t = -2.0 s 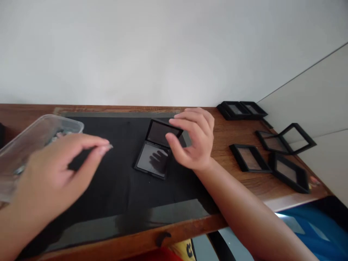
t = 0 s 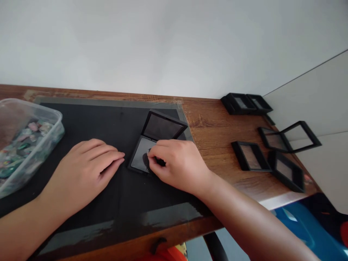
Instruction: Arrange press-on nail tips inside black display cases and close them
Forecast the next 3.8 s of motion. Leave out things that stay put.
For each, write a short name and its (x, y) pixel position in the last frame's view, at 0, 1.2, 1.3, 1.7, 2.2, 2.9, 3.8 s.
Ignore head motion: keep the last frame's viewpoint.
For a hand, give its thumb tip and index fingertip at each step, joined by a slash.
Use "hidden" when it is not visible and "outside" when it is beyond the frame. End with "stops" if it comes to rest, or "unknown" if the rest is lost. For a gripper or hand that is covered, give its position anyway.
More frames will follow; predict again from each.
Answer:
silver decorated nail tip: hidden (120, 162) (120, 162) (119, 155) (122, 154) (129, 152) (145, 150)
left hand: (120, 159)/(122, 157) (119, 167)/(124, 158) (119, 166)/(123, 159) (119, 161)/(121, 150) (119, 158)/(125, 148) (123, 156)/(128, 144) (143, 152)/(144, 147)
right hand: (153, 155)/(154, 162) (150, 158)/(147, 152) (150, 159)/(147, 153) (147, 159)/(146, 154) (148, 156)/(149, 154) (149, 152)/(150, 149) (156, 151)/(151, 152)

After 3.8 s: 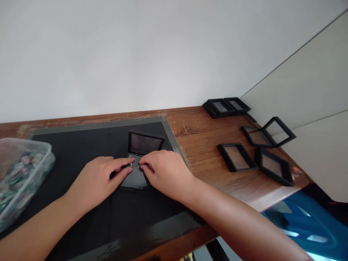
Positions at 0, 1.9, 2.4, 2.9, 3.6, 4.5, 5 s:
shiny green nail tip: hidden hidden hidden hidden (121, 184) (125, 187) (132, 179)
right hand: (143, 164)/(139, 166) (135, 168)/(137, 165) (134, 165)/(137, 165) (122, 181)/(125, 172) (124, 192)/(124, 187) (117, 198)/(118, 181) (128, 171)/(127, 170)

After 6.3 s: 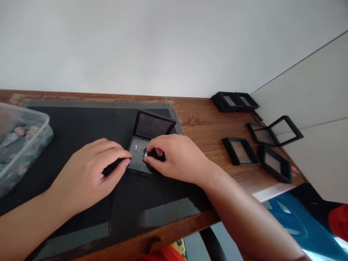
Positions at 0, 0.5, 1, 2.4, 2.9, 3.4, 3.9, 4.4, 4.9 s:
shiny green nail tip: (146, 154) (148, 148) (150, 150) (148, 146) (147, 148) (147, 149) stops
pink patterned nail tip: hidden hidden hidden hidden hidden hidden (131, 177) (149, 163) (149, 163)
grey-green nail tip: hidden hidden hidden hidden hidden hidden (126, 162) (131, 169) (132, 172)
right hand: (147, 157)/(148, 154) (150, 147)/(158, 160) (157, 153)/(159, 157) (151, 150)/(151, 147) (145, 146)/(149, 144) (128, 171)/(134, 153) (127, 185)/(124, 171) (129, 188)/(132, 182) (128, 181)/(129, 167)

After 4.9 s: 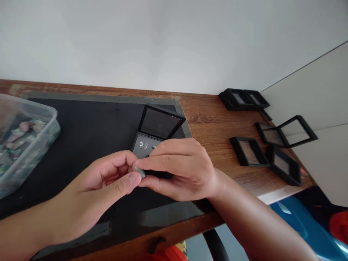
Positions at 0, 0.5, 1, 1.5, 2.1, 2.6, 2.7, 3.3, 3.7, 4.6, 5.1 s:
pink patterned nail tip: (154, 161) (154, 161) (154, 161) (154, 161) (154, 161) (154, 161) (154, 161) (154, 161) (154, 161) (152, 164) (163, 150)
grey-green nail tip: (140, 172) (141, 166) (136, 160) (136, 165) (142, 170) (157, 151) (155, 152) (155, 148) stops
left hand: (144, 170)/(135, 188) (140, 164)/(133, 177) (140, 167)/(127, 184) (140, 172)/(128, 189) (131, 181)/(118, 205) (128, 162)/(125, 175) (129, 161)/(126, 173) (126, 154)/(126, 150) (129, 157)/(129, 151) (128, 155)/(130, 147) (129, 156)/(130, 147)
right hand: (135, 182)/(137, 167) (137, 178)/(139, 164) (142, 164)/(133, 156) (140, 175)/(127, 165) (140, 182)/(137, 165) (158, 156)/(160, 153) (156, 160)/(159, 156) (156, 152)/(155, 147) (159, 152)/(158, 146) (155, 168)/(149, 163) (165, 155)/(161, 151)

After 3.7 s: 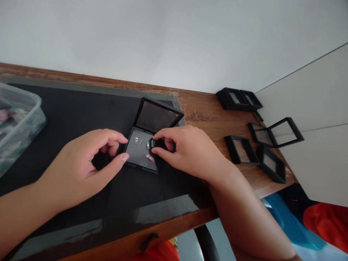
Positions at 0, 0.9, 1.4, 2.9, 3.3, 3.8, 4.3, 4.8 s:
pink patterned nail tip: (150, 157) (148, 160) (160, 146) (157, 144) (157, 144) (157, 144) (157, 143) (153, 147)
left hand: (124, 152)/(124, 146) (123, 150)/(125, 142) (124, 151)/(125, 142) (126, 153)/(135, 141) stops
right hand: (156, 148)/(154, 142) (151, 164)/(145, 159) (162, 151)/(158, 147) (157, 149)/(154, 135) (150, 147)/(146, 142) (150, 145)/(149, 139) (157, 147)/(157, 142) (158, 148)/(157, 149)

